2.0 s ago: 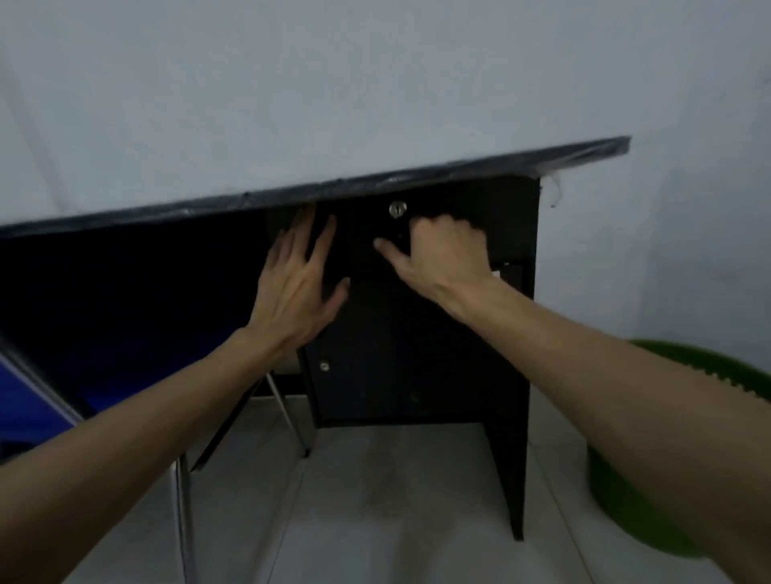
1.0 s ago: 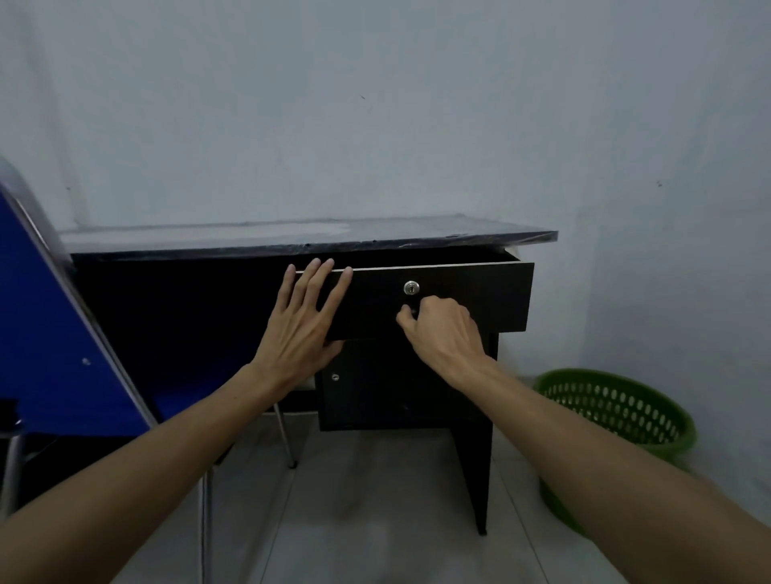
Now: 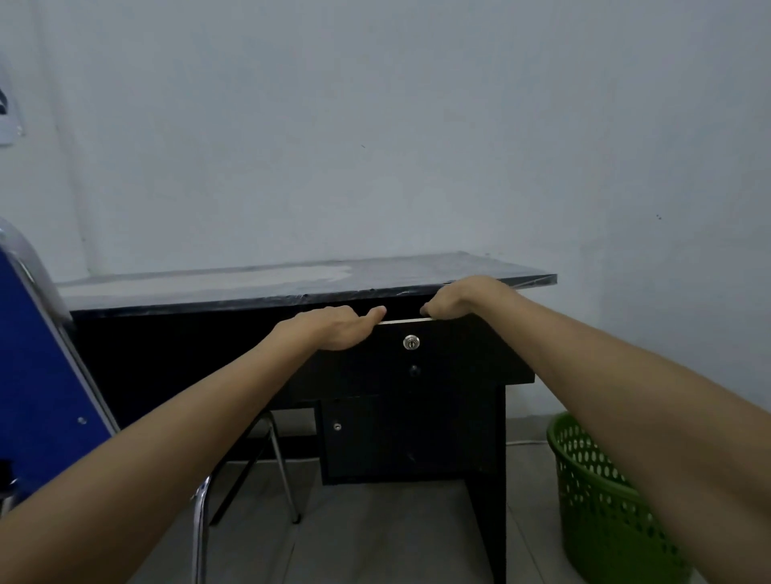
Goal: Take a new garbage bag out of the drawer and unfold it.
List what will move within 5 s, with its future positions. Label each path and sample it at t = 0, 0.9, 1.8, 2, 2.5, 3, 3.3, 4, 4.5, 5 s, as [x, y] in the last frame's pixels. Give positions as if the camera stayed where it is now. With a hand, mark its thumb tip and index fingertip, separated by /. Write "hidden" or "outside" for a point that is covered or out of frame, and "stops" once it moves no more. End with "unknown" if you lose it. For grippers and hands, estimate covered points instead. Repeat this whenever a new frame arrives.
black desk drawer: [412, 359] [412, 359] [412, 359] [412, 359] [412, 359] [412, 359] [412, 359] [403, 332] [403, 323] [405, 332]
black garbage bag: hidden [438, 287] [410, 230] [410, 257] [404, 267] [403, 270] stops
left hand: [384, 305]/[351, 318] [426, 314]/[401, 290] [374, 216]/[375, 212] [372, 251]/[376, 240] [365, 271]/[375, 264] [386, 288]/[371, 269] [387, 328]/[371, 286] [351, 395]/[343, 334] [363, 374]/[355, 318] [383, 377]/[381, 340]
right hand: [426, 311]/[437, 309] [439, 251]/[436, 239] [449, 216]/[475, 183] [441, 268]/[450, 184] [459, 256]/[437, 234] [437, 280]/[435, 279] [433, 316]/[435, 297] [431, 391]/[426, 329] [430, 377]/[419, 324] [419, 292]/[414, 265]

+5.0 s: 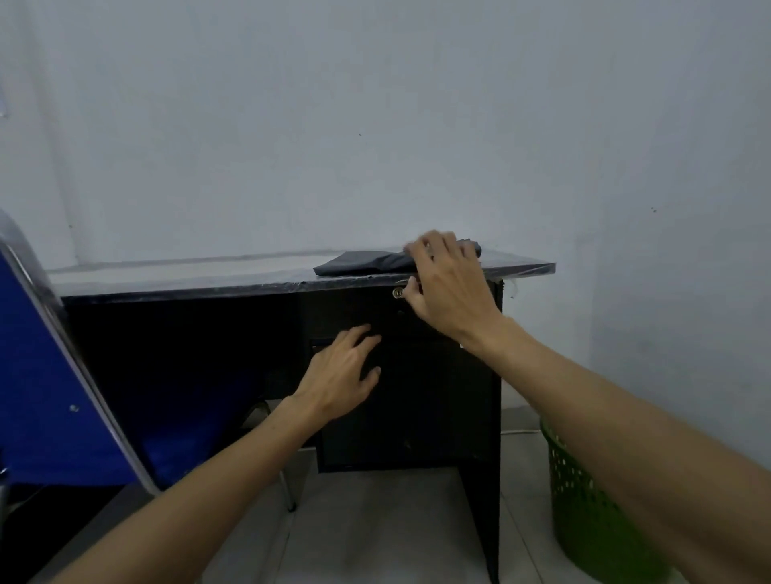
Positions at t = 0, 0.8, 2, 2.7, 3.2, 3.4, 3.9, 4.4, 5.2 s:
black garbage bag: [392, 261] [437, 262] [510, 522] [515, 569] [515, 579] outside outside outside outside
left hand: [381, 364]/[379, 327] [415, 295]/[409, 304] [490, 479]/[487, 480] [470, 487]/[470, 499] [484, 490]/[491, 502] [483, 488]/[487, 500] [535, 534]/[525, 534] [496, 519]/[505, 536] [476, 475]/[484, 483]
right hand: [418, 279]/[413, 251] [498, 211]/[503, 221] [520, 512]/[529, 516] [555, 492]/[563, 517] [520, 534]/[530, 539] [492, 536]/[496, 540] [541, 508]/[522, 517] [578, 523]/[566, 530] [539, 500]/[529, 507]

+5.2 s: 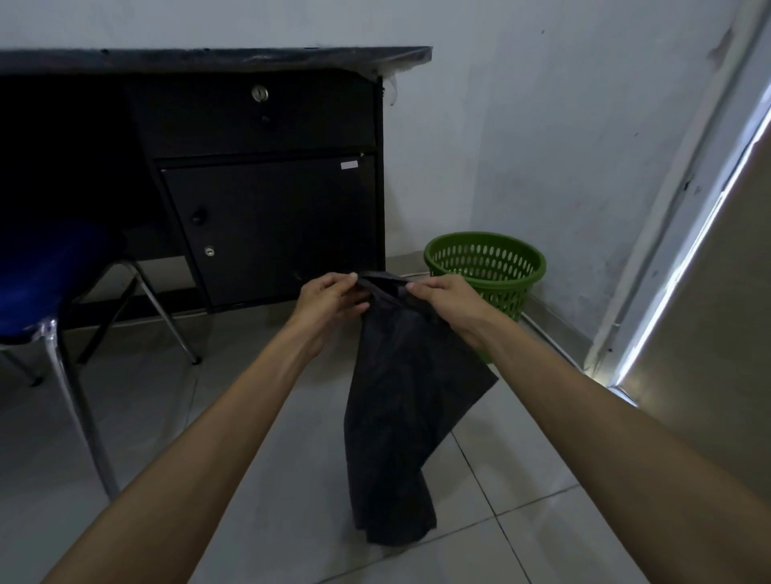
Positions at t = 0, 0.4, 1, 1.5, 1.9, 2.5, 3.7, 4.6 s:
black garbage bag: [404, 397] [425, 391] [440, 396] [430, 388] [442, 394] [420, 397] [439, 377] [354, 364]
left hand: [355, 277]/[362, 283] [358, 265]/[370, 273] [381, 284]/[383, 302] [369, 323]/[370, 326] [394, 292]/[390, 306] [376, 274]/[375, 285] [379, 266]/[375, 276] [317, 248]/[335, 260]
right hand: [407, 286]/[399, 294] [417, 269]/[430, 290] [454, 265]/[462, 269] [502, 255]/[507, 264] [417, 257]/[426, 304] [373, 321]/[394, 326] [442, 242]/[445, 269] [420, 347]/[428, 322]

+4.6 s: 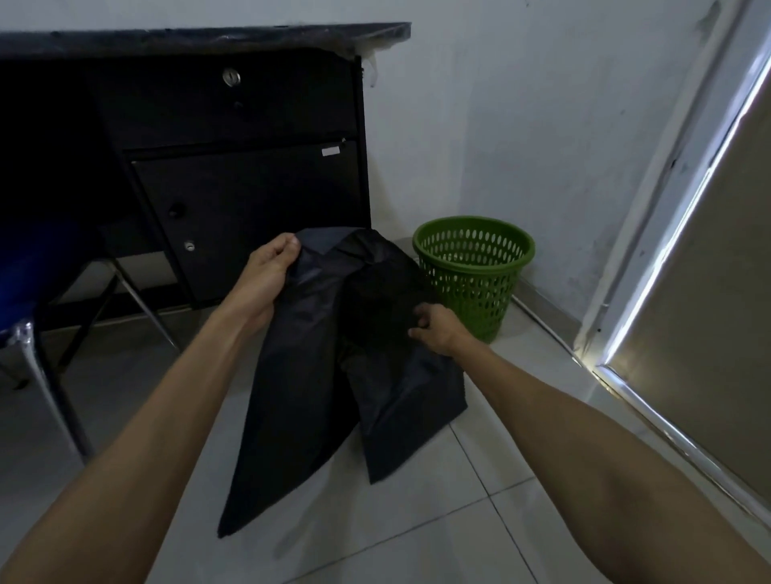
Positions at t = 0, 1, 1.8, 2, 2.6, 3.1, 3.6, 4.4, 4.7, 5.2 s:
black garbage bag: [343, 355] [424, 325] [415, 320] [428, 307] [389, 304] [374, 304] [461, 337] [468, 345] [481, 340] [475, 211]
left hand: [299, 239]/[319, 250] [403, 315]/[372, 284] [431, 288]/[399, 273] [444, 280]/[417, 265] [343, 273]/[342, 269] [341, 275]/[335, 290] [479, 314]/[451, 289] [427, 199]/[436, 212] [457, 171]/[419, 201] [464, 77]/[474, 82]
right hand: [411, 335]/[418, 310] [439, 242]/[432, 237] [417, 228]/[398, 230] [416, 218]/[394, 220] [435, 277]/[445, 286] [427, 314]/[429, 321] [466, 261]/[460, 266] [494, 199]/[488, 212] [502, 161]/[496, 172] [533, 63]/[526, 70]

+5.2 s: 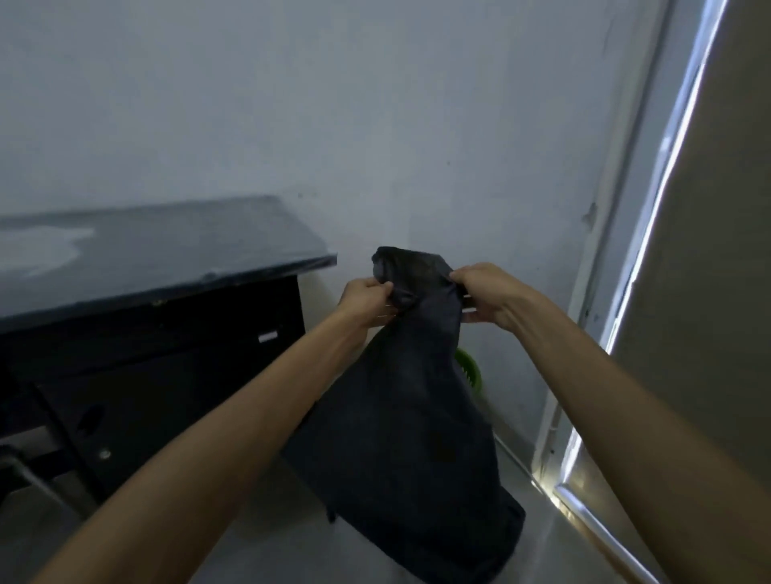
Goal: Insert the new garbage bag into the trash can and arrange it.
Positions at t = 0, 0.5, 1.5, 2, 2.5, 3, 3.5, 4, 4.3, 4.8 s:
black garbage bag: [410, 421] [454, 312] [429, 293] [418, 332] [418, 359] [424, 358] [427, 381] [430, 370] [431, 376] [430, 380]
left hand: [390, 286]/[399, 290] [421, 174]/[425, 193] [389, 225]/[374, 222] [385, 278]/[392, 244] [390, 315]/[378, 295] [387, 315]/[380, 299] [436, 364]/[409, 333] [420, 423]/[415, 388] [404, 396]/[390, 385] [384, 402]/[362, 399]
right hand: [449, 282]/[442, 289] [544, 277]/[576, 270] [503, 285]/[530, 269] [508, 316]/[503, 312] [489, 353]/[484, 353] [492, 348]/[486, 346] [484, 350]/[489, 373] [441, 389]/[442, 371] [465, 396]/[472, 396] [474, 388]/[475, 386]

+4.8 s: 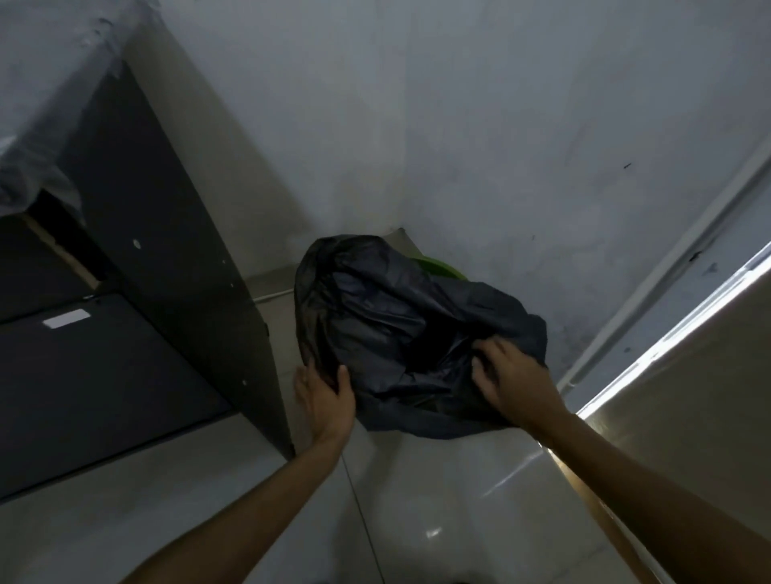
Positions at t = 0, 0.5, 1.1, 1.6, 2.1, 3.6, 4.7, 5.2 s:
black garbage bag: [410, 337] [417, 336] [412, 336] [407, 353] [420, 339] [415, 343] [416, 338] [409, 339]
left hand: [341, 365]/[314, 354] [306, 366]/[292, 352] [371, 266]/[362, 248] [344, 258]/[352, 280] [432, 350]/[411, 336] [339, 318]/[349, 316] [388, 276]/[397, 251] [363, 254]/[358, 262]
right hand: [474, 360]/[476, 352] [484, 315]/[490, 317] [450, 272]/[455, 260] [463, 264]/[455, 286] [484, 319]/[502, 308] [432, 362]/[429, 339] [424, 272]/[423, 261] [450, 243]/[452, 253]

